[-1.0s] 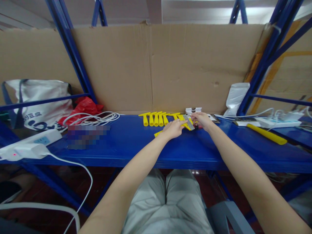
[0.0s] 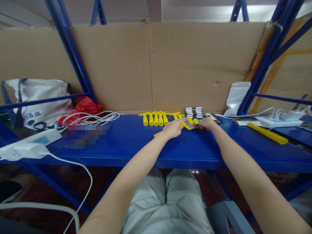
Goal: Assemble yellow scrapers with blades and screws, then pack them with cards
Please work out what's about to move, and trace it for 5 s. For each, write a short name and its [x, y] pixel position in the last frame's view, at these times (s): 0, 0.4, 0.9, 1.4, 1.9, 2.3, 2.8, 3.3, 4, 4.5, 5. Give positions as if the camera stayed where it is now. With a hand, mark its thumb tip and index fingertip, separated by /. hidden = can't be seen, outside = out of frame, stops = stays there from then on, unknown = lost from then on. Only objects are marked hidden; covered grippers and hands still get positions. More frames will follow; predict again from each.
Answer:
yellow blade clamp plate: [195, 121] [195, 121] [197, 120] [202, 118] [200, 115] [196, 113] [193, 116] [186, 119] stops
left hand: [182, 127]/[185, 120] [182, 127]/[185, 120] [183, 127]/[185, 120] [182, 127]/[185, 120] [179, 125]/[181, 118] [179, 124]/[183, 118] [179, 125]/[182, 120] [181, 127]/[179, 119] [181, 126]/[180, 120] [181, 125]/[181, 122] [181, 126]/[184, 121]
right hand: [197, 124]/[199, 127] [197, 125]/[200, 126] [197, 122]/[200, 122] [207, 111]/[207, 111] [202, 114]/[199, 112] [196, 113]/[197, 111] [193, 115]/[193, 114] [184, 118]/[189, 121] [182, 120]/[187, 122] [183, 118]/[187, 119] [204, 120]/[204, 120]

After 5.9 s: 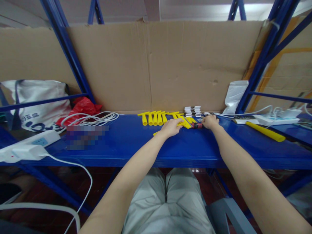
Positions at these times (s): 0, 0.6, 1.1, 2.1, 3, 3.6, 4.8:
yellow T-shaped scraper handle: [171, 128] [172, 128] [172, 129] [172, 129] [171, 128] [163, 123] [168, 130]
yellow blade clamp plate: [185, 122] [186, 123] [188, 125] [188, 125] [187, 123] [169, 106] [176, 116]
left hand: [181, 126]/[183, 121] [181, 127]/[184, 123] [183, 128]/[185, 125] [183, 127]/[185, 125] [182, 125]/[183, 116] [169, 112]/[172, 110] [177, 121]/[177, 120]
right hand: [203, 122]/[201, 121] [192, 115]/[191, 117] [186, 119]/[186, 120] [185, 118]/[185, 113] [182, 118]/[184, 120] [206, 122]/[207, 123] [204, 121]/[203, 123]

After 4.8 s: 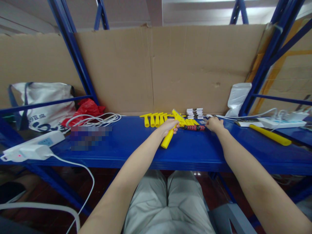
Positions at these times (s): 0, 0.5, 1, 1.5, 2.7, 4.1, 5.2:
yellow blade clamp plate: [179, 118] [179, 117] [179, 117] [179, 117] [179, 117] [177, 114] [172, 117]
red and black screwdriver: [193, 128] [193, 128] [193, 128] [193, 128] [193, 128] hidden [199, 111]
right hand: [206, 124]/[205, 125] [206, 123]/[205, 124] [205, 123]/[204, 125] [204, 123]/[202, 123] [191, 116]/[192, 115] unknown

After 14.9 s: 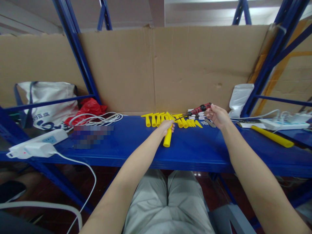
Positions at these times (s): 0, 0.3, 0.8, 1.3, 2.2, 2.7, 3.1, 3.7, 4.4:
red and black screwdriver: [197, 110] [198, 111] [198, 112] [199, 113] [199, 114] [199, 114] [199, 112] [198, 113] [202, 115]
right hand: [208, 102]/[210, 107] [208, 101]/[212, 108] [208, 101]/[213, 108] [208, 101]/[212, 108] [208, 105]/[212, 109] [209, 105]/[211, 109] [209, 102]/[207, 107] [207, 102]/[210, 109] [213, 103]/[217, 108]

